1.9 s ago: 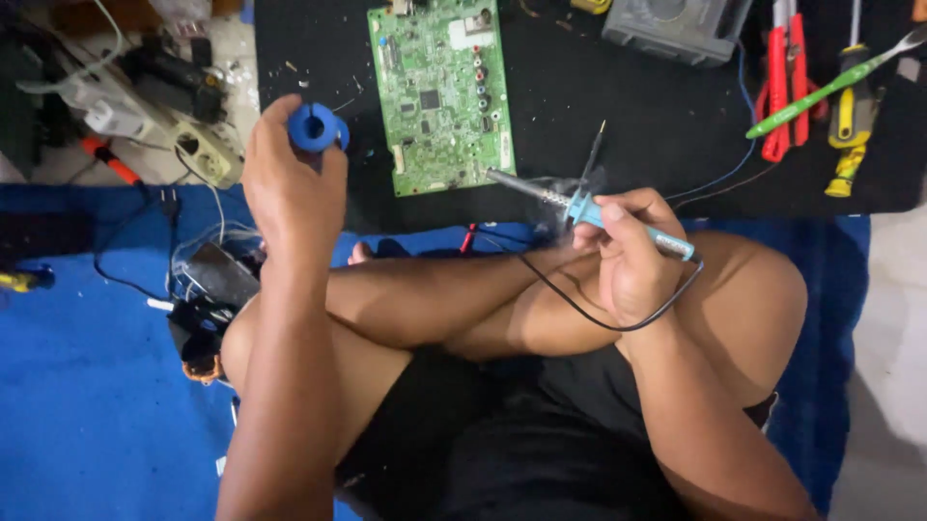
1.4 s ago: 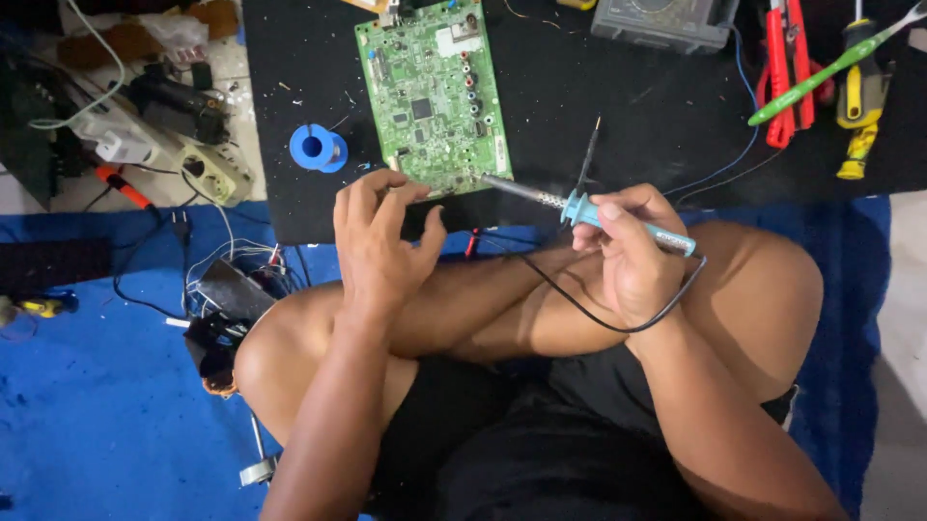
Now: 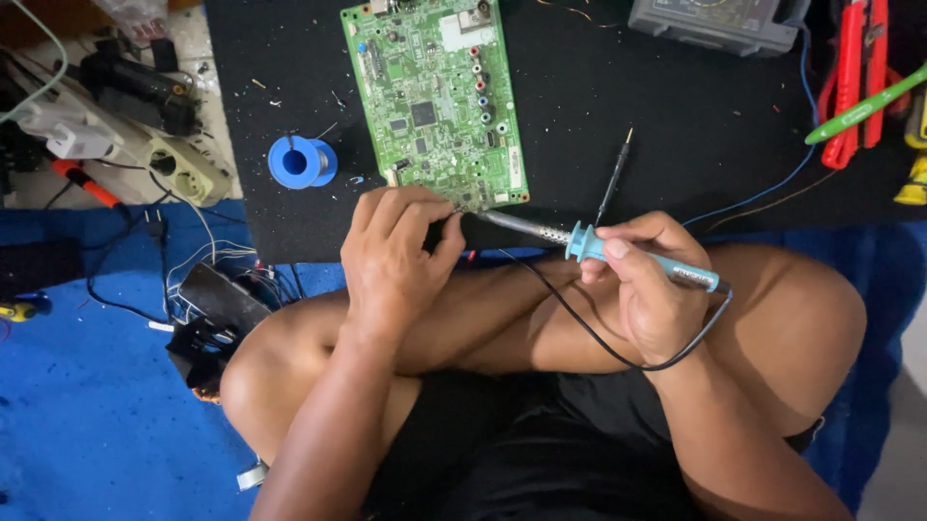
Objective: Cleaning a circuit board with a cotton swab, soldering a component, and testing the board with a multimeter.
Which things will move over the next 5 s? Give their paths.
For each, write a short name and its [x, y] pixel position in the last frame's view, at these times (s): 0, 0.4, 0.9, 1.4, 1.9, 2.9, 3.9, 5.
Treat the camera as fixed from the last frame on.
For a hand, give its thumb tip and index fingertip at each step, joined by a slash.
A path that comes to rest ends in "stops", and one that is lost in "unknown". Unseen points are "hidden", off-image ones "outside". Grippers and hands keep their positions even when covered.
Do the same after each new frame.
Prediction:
soldering iron with light blue handle: [595, 246] [594, 246] [591, 246] [590, 246] [602, 244] [624, 234] [649, 248] [704, 263]
left hand: [453, 208]/[447, 210] [453, 209]/[446, 213] [451, 211]/[445, 215] [450, 210]/[443, 217] [449, 210]/[443, 218] [455, 214]/[444, 223] [455, 215]/[450, 223] [431, 217]/[436, 195]
right hand: [614, 244]/[603, 233] [611, 245]/[599, 235] [609, 245]/[597, 237] [608, 244]/[597, 238] [625, 243]/[613, 234] [650, 233]/[639, 220] [680, 244]/[668, 235] [773, 294]/[737, 252]

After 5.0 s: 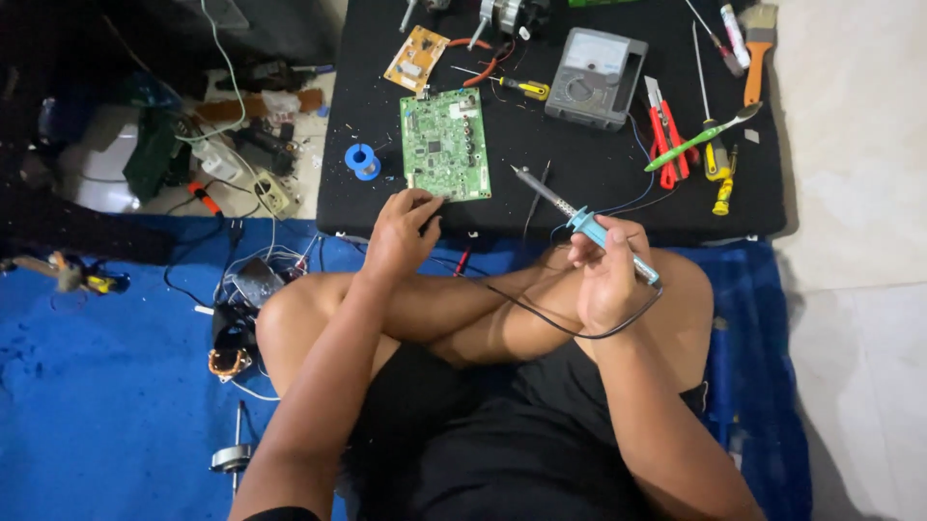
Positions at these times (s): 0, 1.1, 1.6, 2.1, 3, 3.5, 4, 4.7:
soldering iron with light blue handle: [585, 223] [585, 236] [568, 215] [533, 211] [121, 37] [315, 93] [330, 106] hidden
left hand: [438, 217]/[443, 200] [439, 215]/[439, 205] [511, 260]/[514, 255] [525, 283]/[520, 272] [129, 68]/[117, 48] [319, 124]/[323, 129] [331, 140]/[332, 140] [272, 118]/[264, 108]
right hand: [619, 232]/[602, 220] [588, 256]/[597, 233] [552, 250]/[559, 217] [515, 271]/[523, 222] [547, 242]/[560, 209] [551, 211]/[562, 190] [546, 205]/[557, 188] [540, 196]/[547, 182]

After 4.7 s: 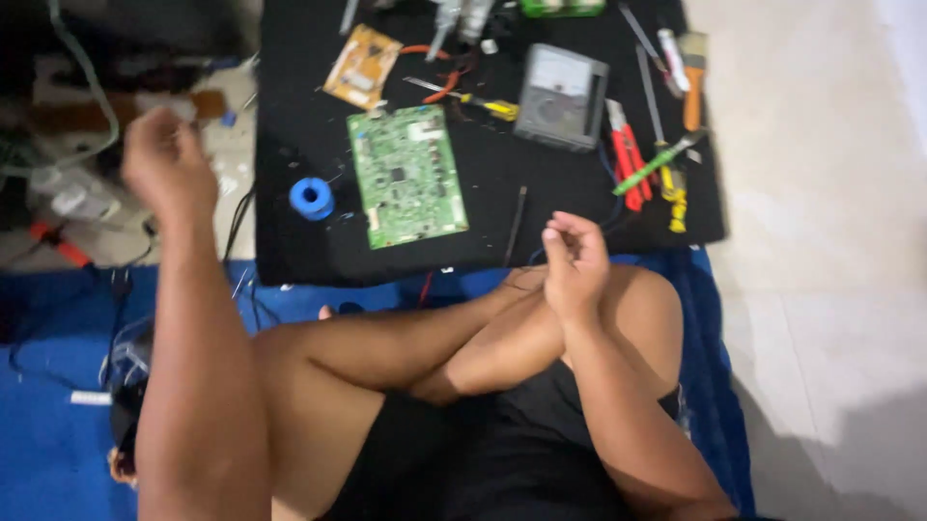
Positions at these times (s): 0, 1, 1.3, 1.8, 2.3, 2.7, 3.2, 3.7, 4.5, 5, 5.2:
green circuit board: [407, 175] [407, 175] [407, 175] [407, 175] [407, 175] [398, 189] stops
red multimeter probe: [426, 288] [457, 327] [475, 349] [391, 198] [352, 171] [338, 155] [340, 184] [382, 186] [410, 211] stops
black multimeter probe: [516, 224] [532, 240] [579, 245] [510, 191] [464, 213] [459, 221] [479, 197] [464, 212] [494, 234] stops
left hand: [186, 130]/[173, 117] [430, 291]/[431, 293] [514, 374]/[473, 343] [401, 218]/[406, 198] [369, 180]/[376, 149] [338, 164]/[351, 141] [346, 178]/[360, 151] [395, 211]/[395, 171] [419, 238]/[425, 218] [417, 238]/[422, 222] [415, 239]/[420, 226]
right hand: [546, 230]/[556, 216] [532, 262]/[523, 251] [560, 267]/[580, 237] [477, 199]/[493, 179] [425, 213]/[440, 189] [430, 206]/[436, 195] [454, 196]/[460, 188] [490, 209]/[470, 211] [473, 234]/[469, 228] stops

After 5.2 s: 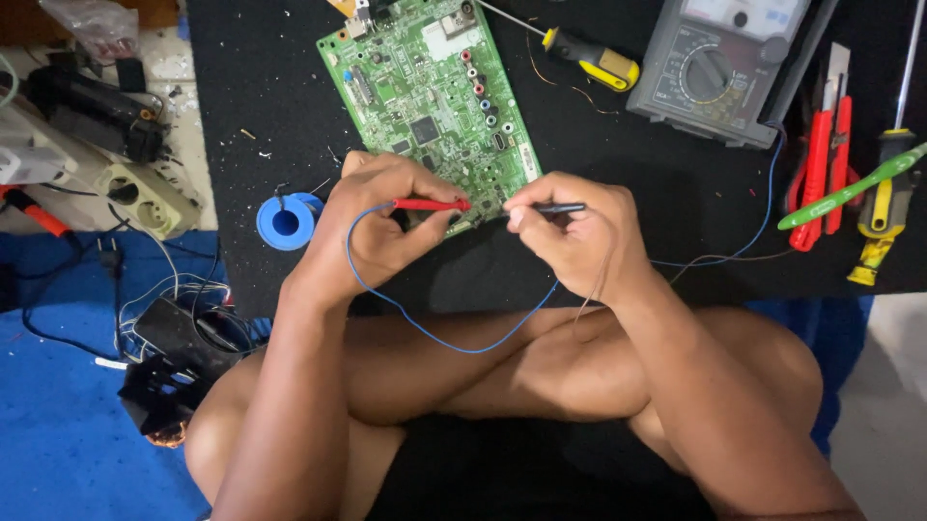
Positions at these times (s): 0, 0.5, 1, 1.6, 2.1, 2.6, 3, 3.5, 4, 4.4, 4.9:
red multimeter probe: [433, 205] [434, 207] [433, 206] [436, 208] [438, 206] [447, 211] [445, 215] [434, 204] [432, 219] [459, 270] [472, 278]
left hand: [442, 226]/[450, 211] [446, 227]/[449, 213] [446, 227]/[452, 212] [446, 230]/[455, 215] [450, 230]/[455, 209] [461, 238]/[466, 217] [461, 240]/[462, 222] [459, 219]/[452, 204] [462, 231]/[453, 216] [472, 251]/[477, 245] [477, 260]/[482, 258]

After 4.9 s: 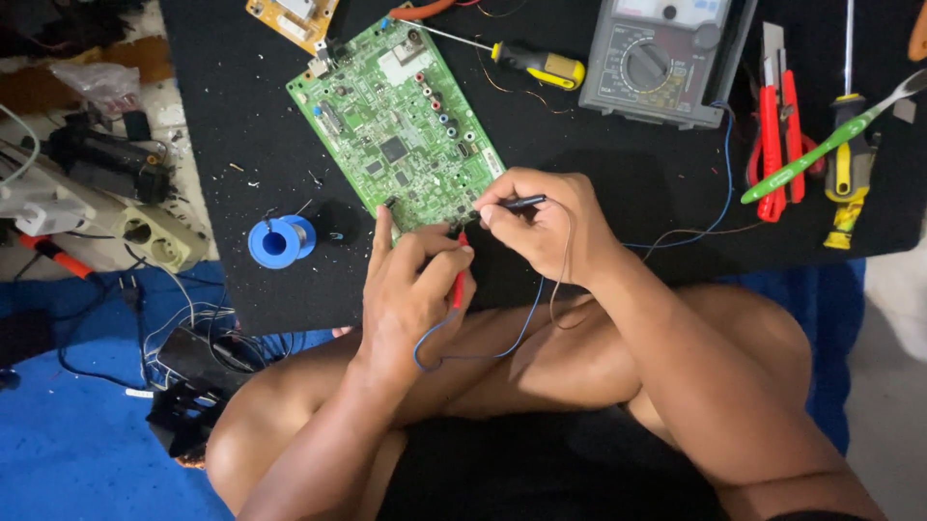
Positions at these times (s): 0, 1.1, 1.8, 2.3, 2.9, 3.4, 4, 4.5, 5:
red multimeter probe: [459, 275] [454, 267] [454, 268] [448, 275] [448, 273] [448, 271] [446, 270] [440, 271] [394, 244]
left hand: [463, 258]/[468, 256] [459, 253]/[463, 251] [459, 251]/[463, 252] [455, 257]/[457, 257] [456, 255]/[456, 258] [453, 253]/[453, 258] [454, 254]/[453, 256] [451, 256]/[450, 257] [412, 225]/[416, 218]

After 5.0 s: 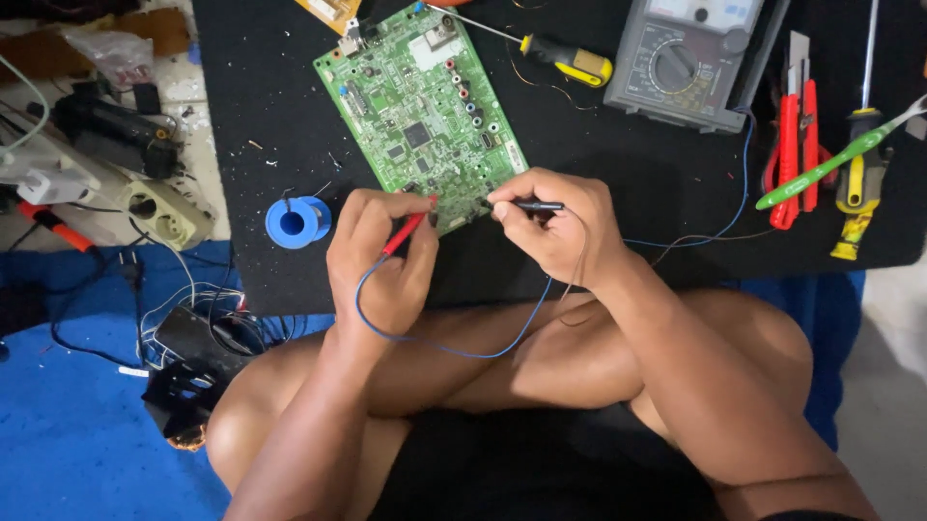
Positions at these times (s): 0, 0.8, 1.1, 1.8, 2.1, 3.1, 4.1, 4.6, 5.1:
red multimeter probe: [406, 232] [403, 231] [397, 228] [395, 218] stops
black multimeter probe: [532, 205] [516, 215] [531, 202] [557, 196] [549, 200] [564, 189] [567, 193] [563, 194] [556, 195]
left hand: [424, 213]/[429, 206] [428, 211]/[434, 200] [424, 210]/[424, 198] stops
right hand: [500, 206]/[494, 197] [483, 218]/[480, 208] [501, 202]/[494, 187] [524, 195]/[518, 197] [517, 200]/[509, 198] [533, 186]/[524, 187] [532, 199]/[525, 198] [527, 198]/[520, 198] [523, 196]/[516, 197]

